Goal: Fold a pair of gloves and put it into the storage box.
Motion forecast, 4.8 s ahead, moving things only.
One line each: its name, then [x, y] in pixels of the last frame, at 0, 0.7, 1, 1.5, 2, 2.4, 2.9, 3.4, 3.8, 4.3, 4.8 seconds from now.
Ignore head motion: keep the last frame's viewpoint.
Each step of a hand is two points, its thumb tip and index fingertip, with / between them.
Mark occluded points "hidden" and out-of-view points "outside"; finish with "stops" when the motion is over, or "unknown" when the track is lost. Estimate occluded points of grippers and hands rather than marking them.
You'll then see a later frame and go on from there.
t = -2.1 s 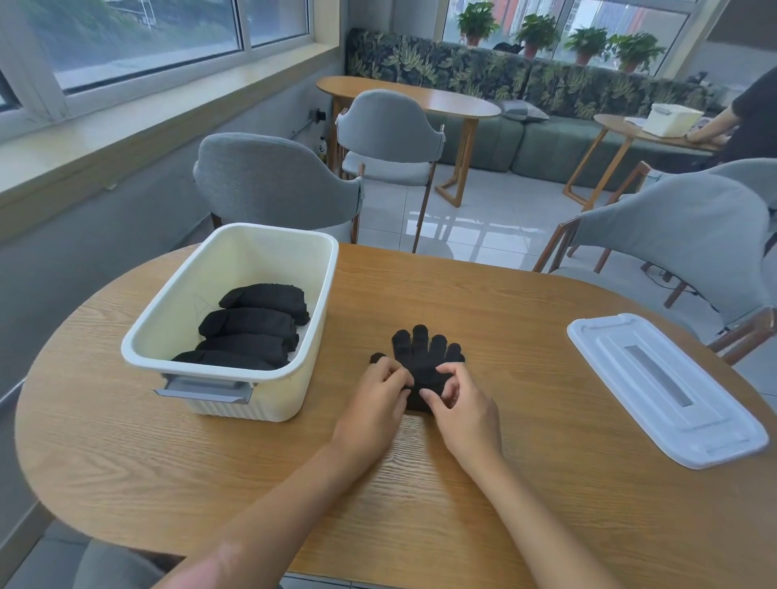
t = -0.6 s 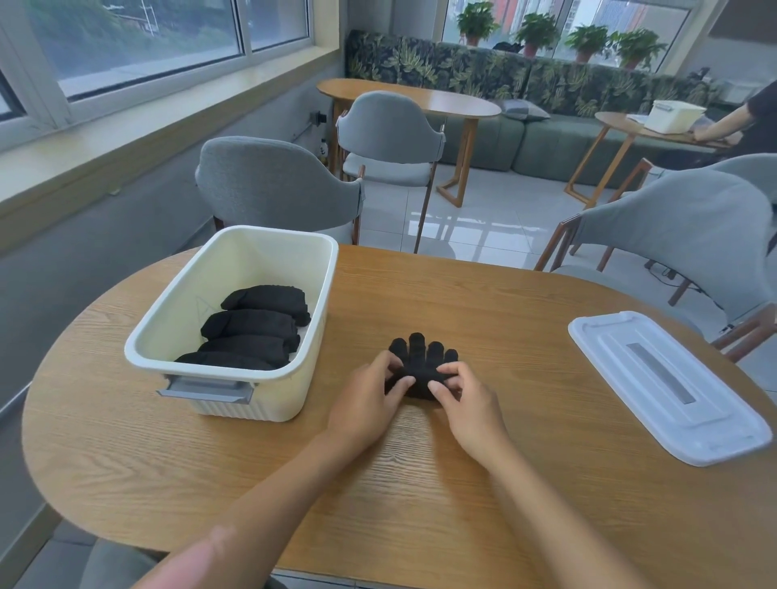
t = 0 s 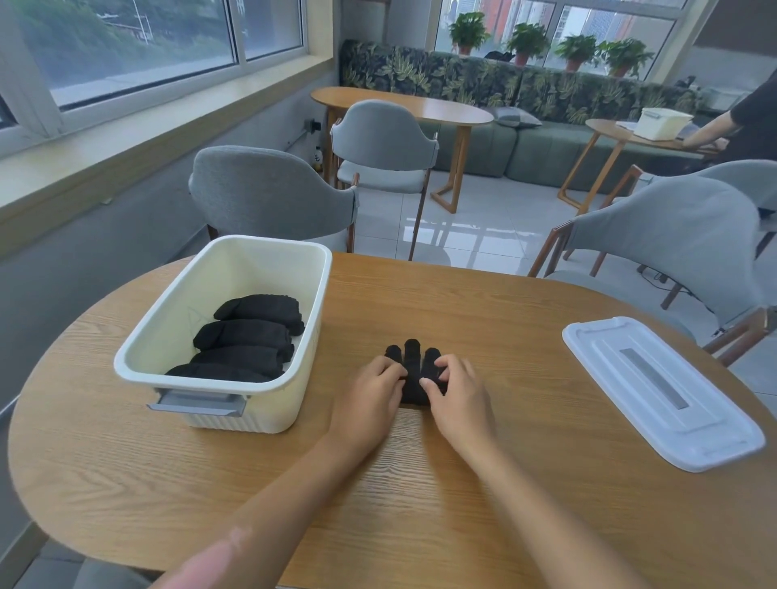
pair of black gloves: [415, 379] [414, 379] [414, 396] [417, 384] [415, 384] [414, 390] [415, 395] [401, 334] [312, 294] [236, 304] [237, 349]
left hand: [399, 383]/[403, 376] [396, 397]/[404, 373] [403, 409]/[402, 394] [409, 373]/[397, 372] [408, 375]/[405, 359] [408, 378]/[408, 365] [409, 385]/[405, 377] [396, 321]/[394, 312] [302, 278]/[300, 266] [230, 292]/[221, 284] [228, 341]/[236, 328]
right hand: [425, 377]/[436, 366] [430, 410]/[423, 382] [426, 415]/[425, 393] [429, 373]/[432, 378] [422, 374]/[434, 364] [427, 387]/[419, 370] [430, 387]/[416, 373] [419, 326]/[402, 312] [328, 282]/[313, 269] [265, 295]/[251, 286] [260, 342]/[259, 336]

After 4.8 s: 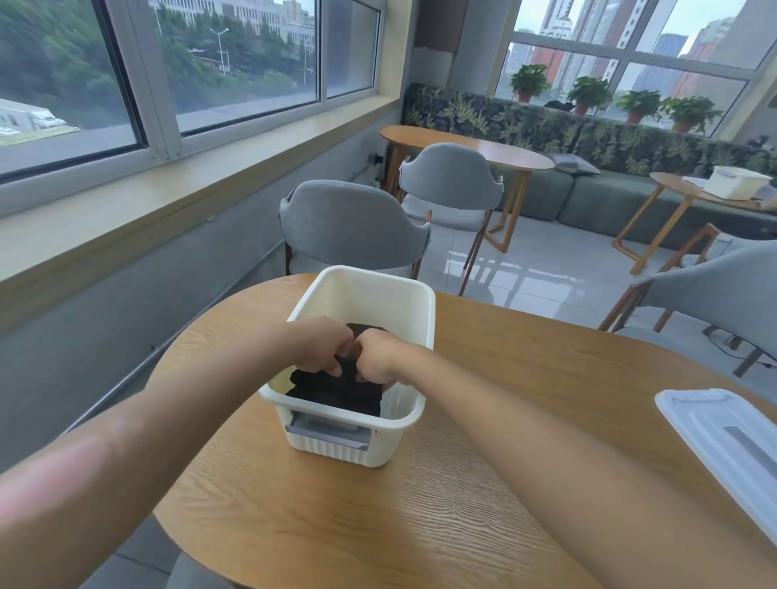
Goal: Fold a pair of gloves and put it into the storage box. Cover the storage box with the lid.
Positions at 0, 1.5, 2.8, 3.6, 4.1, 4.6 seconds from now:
pair of black gloves: [344, 376] [548, 471] stops
cream plastic storage box: [354, 367] [360, 372] [556, 451] [551, 449] stops
white lid with gray handle: [747, 455] [747, 455] [747, 455] [768, 473] [761, 469] [774, 417]
left hand: [338, 368]/[342, 356] [302, 324]/[306, 302] [501, 406]/[493, 361] [499, 409]/[497, 368] [499, 408]/[495, 362] [496, 399]/[491, 361]
right hand: [364, 373]/[359, 365] [429, 348]/[429, 331] [681, 411]/[671, 410] [744, 464]/outside [750, 457]/outside [773, 389]/[756, 362]

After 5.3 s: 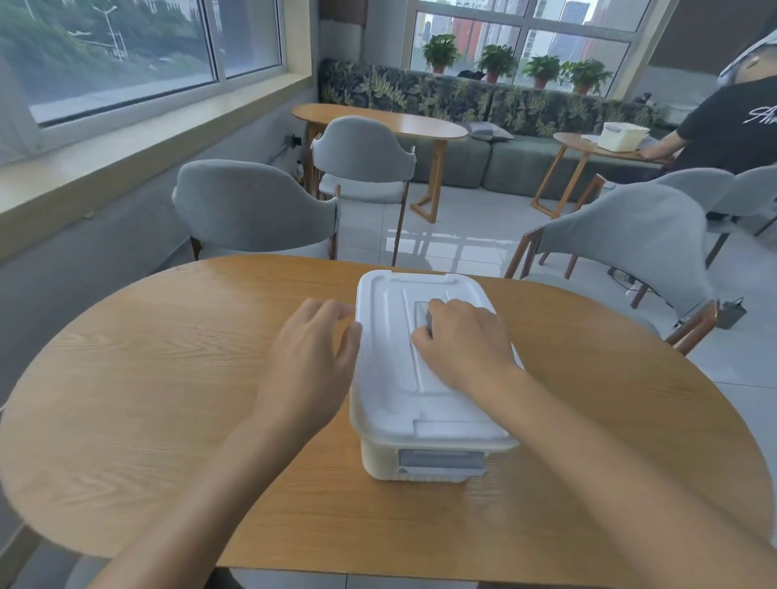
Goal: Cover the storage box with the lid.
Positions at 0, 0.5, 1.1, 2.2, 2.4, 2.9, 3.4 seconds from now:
left hand: [355, 321]/[353, 311] [418, 399]/[429, 382] [452, 469]/[439, 408] [390, 281]/[386, 308] [389, 277]/[383, 302] [386, 282]/[383, 303] [385, 294]/[383, 305]
right hand: [428, 321]/[441, 330] [422, 281]/[428, 284] [413, 269]/[422, 283] [429, 258]/[432, 274] [422, 268]/[433, 286] [420, 281]/[426, 295] [417, 283]/[424, 287]

